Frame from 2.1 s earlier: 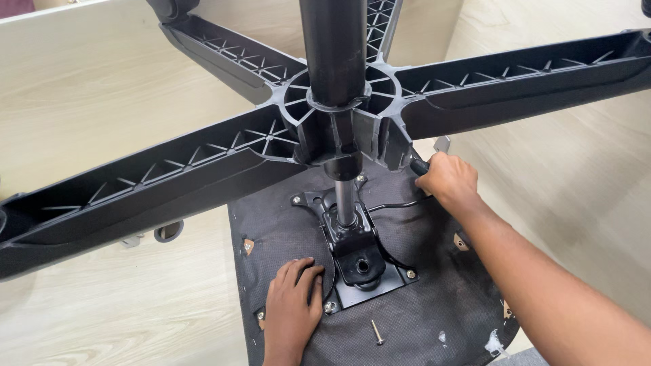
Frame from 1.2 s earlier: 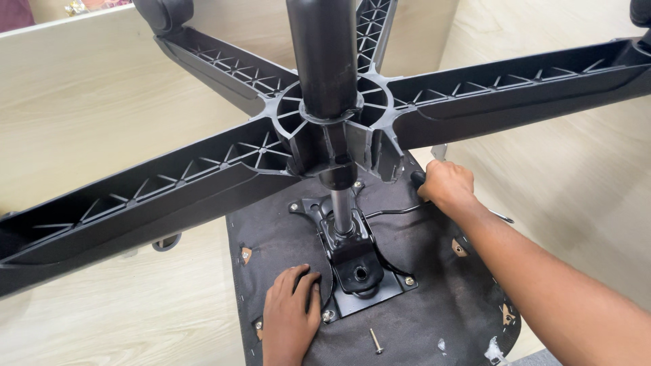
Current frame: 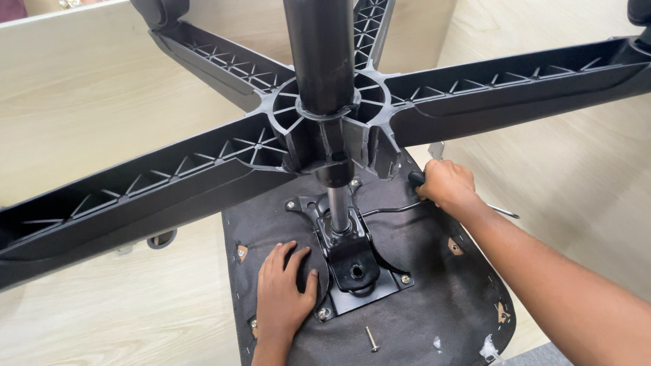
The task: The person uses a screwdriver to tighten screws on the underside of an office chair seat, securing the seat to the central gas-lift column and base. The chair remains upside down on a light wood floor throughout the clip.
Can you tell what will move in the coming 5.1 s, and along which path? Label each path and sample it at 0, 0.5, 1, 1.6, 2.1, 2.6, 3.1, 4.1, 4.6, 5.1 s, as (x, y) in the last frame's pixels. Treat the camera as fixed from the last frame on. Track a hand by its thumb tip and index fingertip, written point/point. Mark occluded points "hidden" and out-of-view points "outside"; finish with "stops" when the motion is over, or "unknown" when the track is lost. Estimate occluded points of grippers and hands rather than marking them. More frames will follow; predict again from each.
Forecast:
black-handled screwdriver: (418, 179) (424, 177) (424, 180) (422, 179) (436, 175) (436, 175) (438, 161) (455, 155) stops
right hand: (420, 194)/(432, 192) (422, 197)/(426, 186) (423, 200)/(423, 189) (415, 196)/(423, 185) (425, 194)/(428, 196) (425, 192)/(429, 192) (424, 175)/(440, 170) (460, 125)/(466, 133) (452, 125)/(462, 132) (458, 127)/(464, 133)

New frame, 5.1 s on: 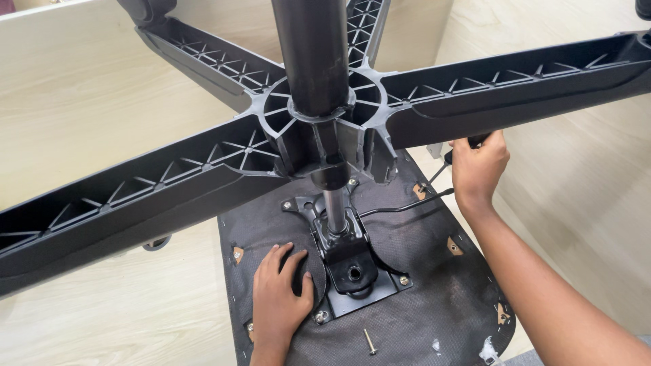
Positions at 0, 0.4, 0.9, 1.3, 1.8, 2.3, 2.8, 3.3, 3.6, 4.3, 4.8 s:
black-handled screwdriver: (451, 157) (456, 158) (458, 158) (461, 157) (462, 157) (473, 165) (474, 164) (467, 162) (449, 168) (373, 224) (329, 252)
left hand: (306, 275)/(301, 254) (306, 275)/(301, 253) (306, 275)/(301, 253) (306, 275)/(301, 253) (306, 274)/(301, 253) (306, 274)/(301, 252) (306, 274)/(301, 252) (306, 274)/(301, 253) (310, 269)/(298, 248) (360, 247)/(354, 245) (316, 276)/(310, 278)
right hand: (457, 125)/(463, 131) (468, 123)/(470, 128) (473, 122)/(474, 127) (477, 122)/(479, 126) (480, 125)/(484, 128) (498, 132)/(502, 142) (493, 130)/(503, 133) (491, 124)/(491, 132) (478, 131)/(470, 146) (395, 187)/(380, 200) (385, 254)/(386, 247)

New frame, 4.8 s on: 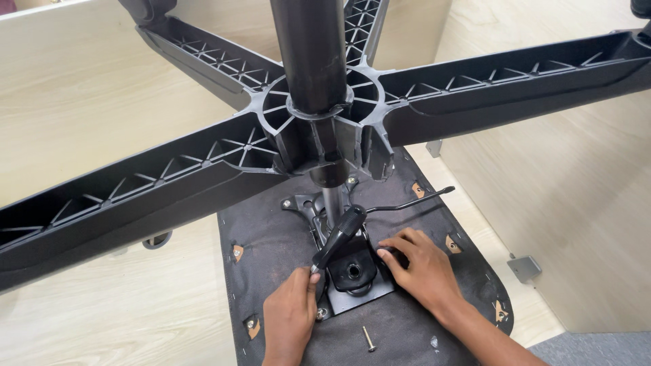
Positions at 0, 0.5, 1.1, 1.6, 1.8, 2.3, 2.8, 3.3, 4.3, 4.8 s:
long silver screw: (368, 339) (368, 339) (368, 339) (363, 336) (366, 345) (396, 221) (420, 185) stops
right hand: (383, 253)/(385, 246) (394, 277)/(399, 266) (405, 278)/(409, 269) (362, 350)/(358, 328) (366, 360)/(363, 337) (397, 233)/(398, 224) (424, 182)/(425, 179) (425, 188)/(425, 186) (418, 184)/(424, 172) (414, 164)/(431, 167)

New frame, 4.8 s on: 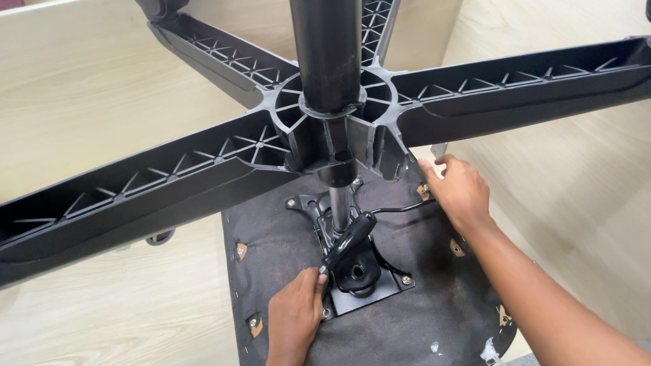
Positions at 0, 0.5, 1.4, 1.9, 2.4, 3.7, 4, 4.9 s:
black-handled screwdriver: (336, 252) (339, 257) (464, 172) (461, 168) (449, 151) (437, 154) stops
right hand: (421, 166)/(437, 169) (348, 241)/(350, 214) (480, 148)/(497, 155) (478, 142)/(496, 152) (438, 134)/(457, 127) (444, 132)/(442, 134) (445, 131)/(446, 140) (442, 135)/(446, 139)

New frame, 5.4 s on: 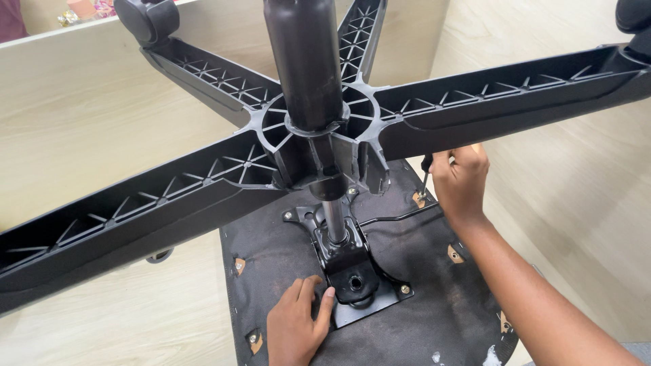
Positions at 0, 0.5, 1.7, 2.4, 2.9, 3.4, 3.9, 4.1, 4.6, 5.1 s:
left hand: (331, 290)/(319, 282) (332, 292)/(320, 282) (332, 290)/(319, 283) (331, 290)/(320, 286) (332, 291)/(320, 287) (332, 291)/(320, 288) (330, 291)/(319, 292) stops
right hand: (435, 139)/(433, 146) (443, 140)/(450, 160) (442, 139)/(446, 148) (437, 141)/(440, 149) (437, 144)/(440, 156) (435, 145)/(440, 157) (432, 143)/(436, 148) stops

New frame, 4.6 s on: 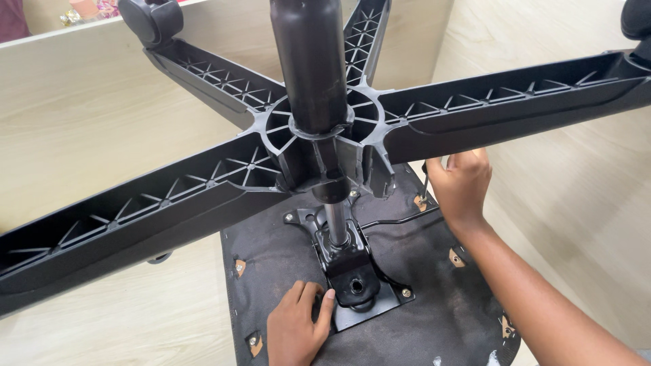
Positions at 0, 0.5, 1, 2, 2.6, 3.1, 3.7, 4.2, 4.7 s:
left hand: (331, 292)/(320, 297) (332, 293)/(320, 298) (332, 294)/(320, 298) (327, 291)/(318, 299) (328, 292)/(317, 299) (330, 292)/(319, 299) (330, 292)/(319, 299) (330, 292)/(318, 300) (314, 281)/(293, 256)
right hand: (435, 150)/(440, 153) (435, 149)/(440, 154) (444, 144)/(445, 156) (441, 145)/(447, 153) (444, 140)/(444, 150) (443, 142)/(444, 146) (443, 144)/(445, 149) (432, 146)/(440, 148) (439, 146)/(443, 154)

